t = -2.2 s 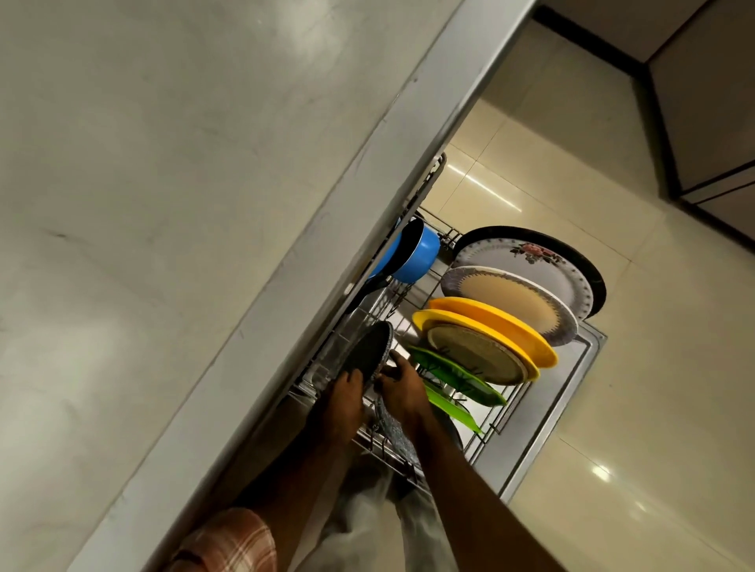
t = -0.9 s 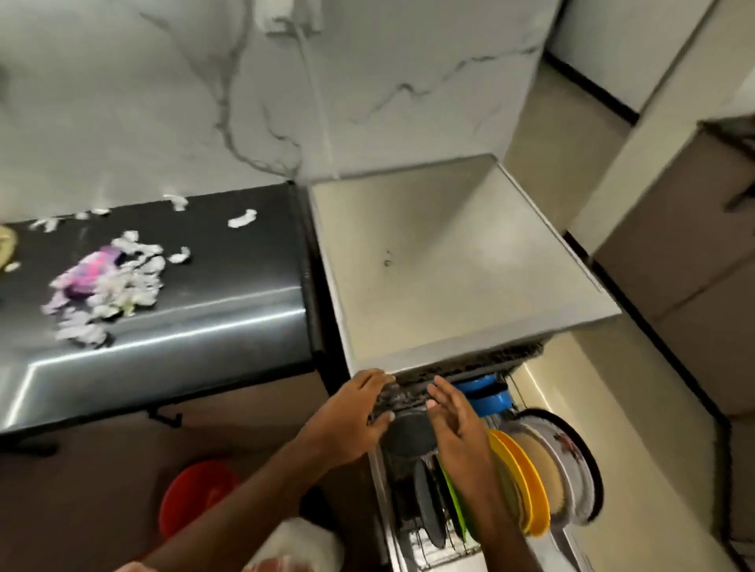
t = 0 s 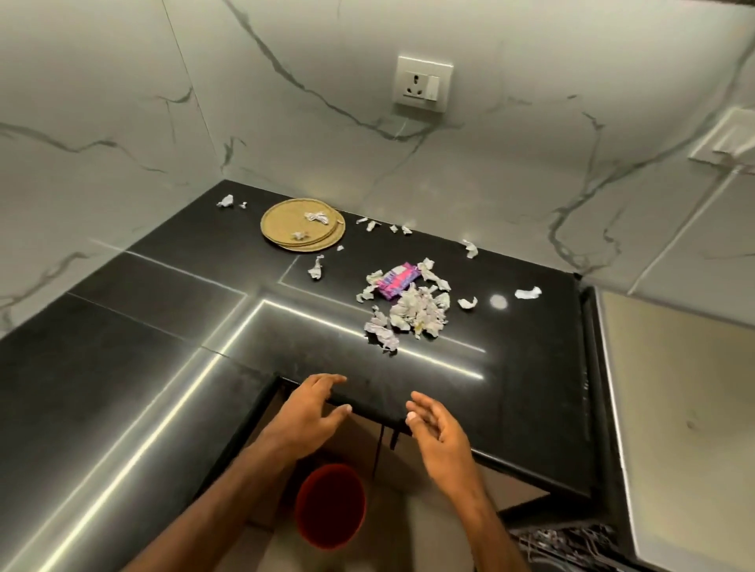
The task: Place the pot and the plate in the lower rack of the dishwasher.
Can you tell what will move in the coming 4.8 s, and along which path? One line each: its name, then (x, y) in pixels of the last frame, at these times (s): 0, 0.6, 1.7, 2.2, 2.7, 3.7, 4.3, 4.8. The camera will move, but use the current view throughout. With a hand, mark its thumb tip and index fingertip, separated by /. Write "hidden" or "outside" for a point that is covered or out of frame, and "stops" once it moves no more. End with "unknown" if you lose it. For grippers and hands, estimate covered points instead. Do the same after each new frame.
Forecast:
tan speckled plate: (298, 222) (298, 222) (303, 235) (376, 273) (397, 310) outside outside outside
left hand: (349, 406)/(345, 375) (327, 307)/(318, 298) (314, 250)/(316, 241) (379, 282)/(386, 271) (385, 331)/(401, 322) outside outside outside
right hand: (409, 419)/(409, 397) (347, 338)/(352, 296) (356, 338)/(352, 284) (415, 258)/(400, 265) (436, 317)/(423, 315) outside outside outside

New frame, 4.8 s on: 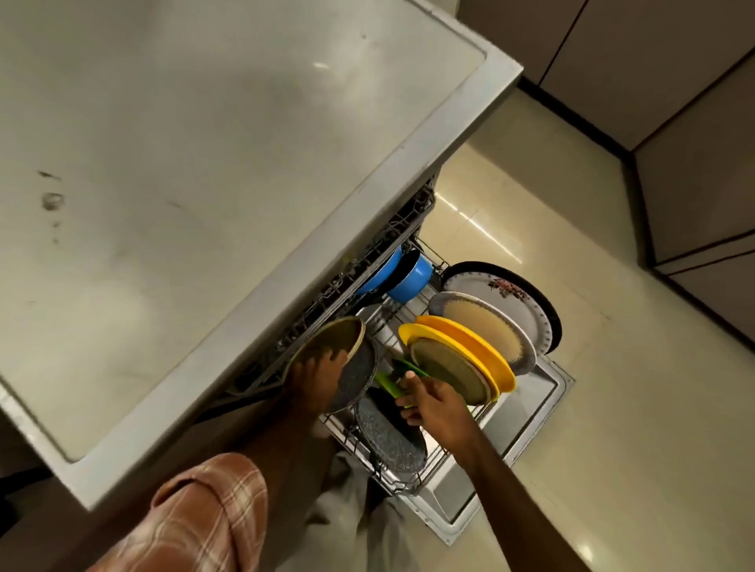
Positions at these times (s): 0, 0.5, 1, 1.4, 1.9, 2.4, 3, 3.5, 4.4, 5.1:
left hand: (332, 373)/(342, 353) (322, 369)/(325, 363) (380, 408)/(383, 351) outside outside outside outside outside unknown
right hand: (410, 375)/(401, 391) (411, 375)/(401, 385) (417, 384)/(407, 367) (99, 509)/(96, 457) outside outside outside outside unknown

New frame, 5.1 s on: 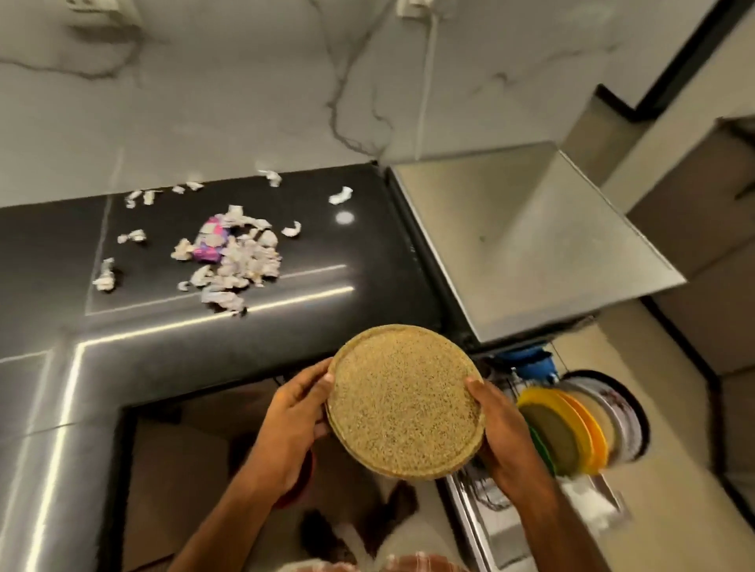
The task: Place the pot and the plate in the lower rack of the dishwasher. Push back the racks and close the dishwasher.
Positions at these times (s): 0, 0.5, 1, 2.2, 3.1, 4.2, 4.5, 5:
tan speckled plate: (461, 372) (461, 372) (461, 372) (461, 372) (461, 372) (461, 372) (461, 372) (457, 352)
tan speckled plate: (405, 401) (588, 502) (667, 490) (525, 388) (497, 390) (497, 390) (497, 390) (490, 368)
lower wire dishwasher rack: (525, 428) (525, 428) (525, 428) (525, 428) (525, 428) (525, 428) (513, 406) (496, 386)
left hand: (331, 378)/(344, 362) (555, 496)/(549, 479) (681, 550)/(684, 522) (545, 419)/(546, 401) (530, 427)/(528, 401) (577, 526)/(557, 486) (574, 525)/(554, 483) (558, 489)/(540, 452)
right hand: (466, 378)/(453, 375) (693, 540)/(671, 514) outside/(734, 503) (591, 395)/(582, 390) (604, 445)/(597, 440) (602, 510)/(584, 475) (590, 508)/(581, 471) (574, 477)/(566, 443)

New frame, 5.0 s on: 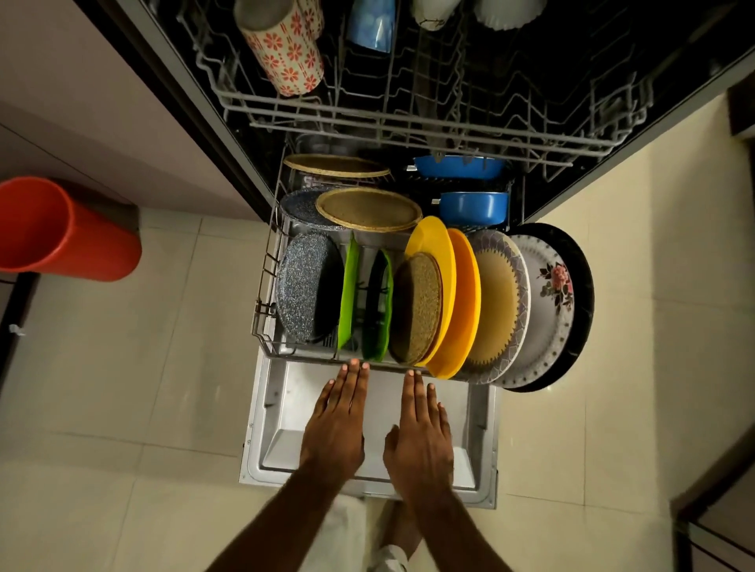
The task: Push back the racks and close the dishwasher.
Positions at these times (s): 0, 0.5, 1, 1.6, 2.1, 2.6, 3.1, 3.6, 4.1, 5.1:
lower wire dishwasher rack: (387, 254) (399, 197) (404, 166) (402, 161) (402, 161) (402, 161) (402, 161) (402, 161) hidden hidden
silver dishwasher door: (373, 413) (373, 413) (373, 413) (373, 413) (373, 413) (380, 357) (377, 378) (395, 427) (436, 157) outside
left hand: (357, 427)/(356, 364) (361, 318)/(369, 260) (366, 257)/(379, 193) (357, 252)/(379, 188) (331, 454)/(344, 391) (307, 486)/(338, 448) (305, 522)/(341, 474) outside/(335, 452) (220, 128)/outside outside
right hand: (394, 425)/(416, 374) (403, 322)/(421, 272) (420, 247)/(426, 198) (429, 271)/(446, 217) (398, 469)/(420, 406) (399, 500)/(403, 449) (409, 543)/(409, 474) outside/(439, 453) (569, 154)/outside outside

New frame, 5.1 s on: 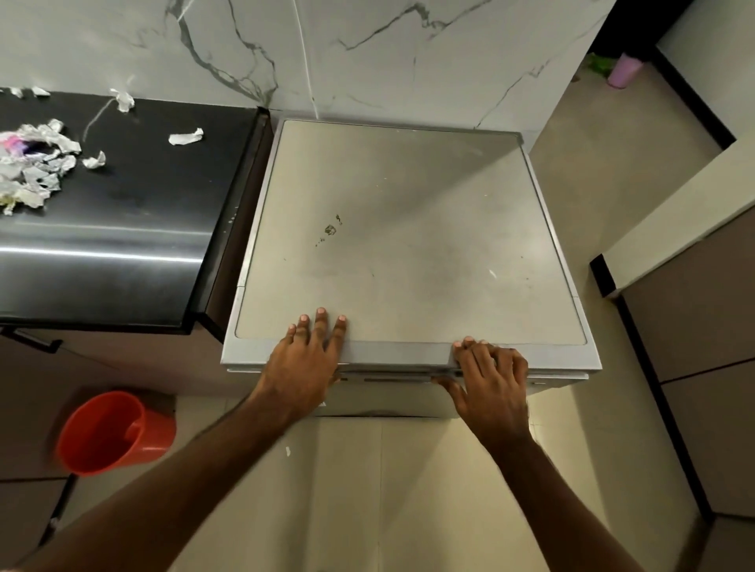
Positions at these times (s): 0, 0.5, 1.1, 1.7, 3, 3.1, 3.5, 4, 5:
left hand: (344, 368)/(340, 308) (330, 364)/(339, 310) (349, 290)/(334, 273) (285, 27)/outside (314, 288)/(301, 245) (309, 307)/(298, 264) (295, 390)/(277, 323) (267, 403)/(267, 396) (310, 425)/(291, 387)
right hand: (442, 375)/(465, 347) (439, 377)/(457, 350) (408, 285)/(425, 257) (363, 49)/(381, 6) (371, 298)/(377, 225) (370, 296)/(377, 225) (369, 323)/(388, 277) (365, 362)/(388, 315) (384, 358)/(406, 324)

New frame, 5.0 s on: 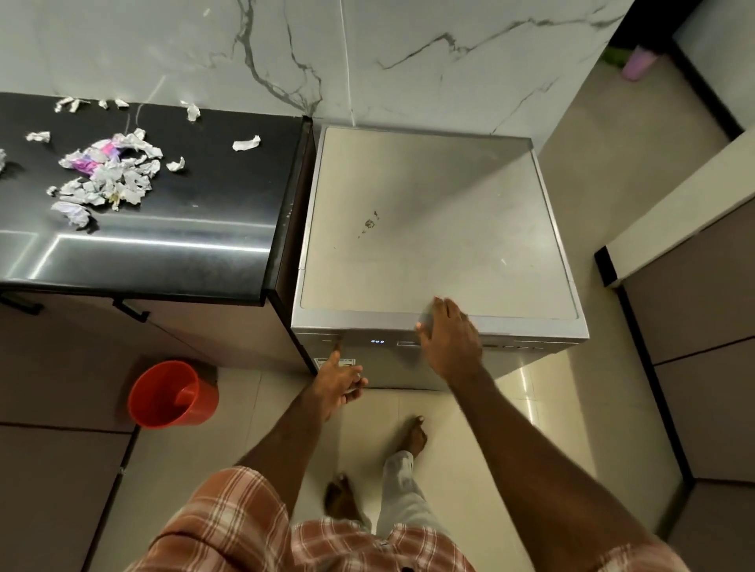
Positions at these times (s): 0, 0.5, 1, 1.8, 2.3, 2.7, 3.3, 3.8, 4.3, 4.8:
left hand: (359, 377)/(341, 350) (352, 388)/(348, 343) (350, 394)/(348, 344) (353, 392)/(347, 343) (397, 356)/(402, 322) (414, 333)/(416, 312) (407, 329)/(421, 323) (404, 325)/(419, 319) (413, 328)/(412, 286) (408, 331)/(413, 259)
right hand: (418, 326)/(434, 300) (467, 441)/(473, 406) (464, 423)/(480, 386) (466, 437)/(482, 404) (471, 397)/(490, 366) (501, 383)/(528, 353) (518, 391)/(545, 344) (497, 303)/(489, 301) (493, 315)/(490, 278) (493, 311)/(487, 274)

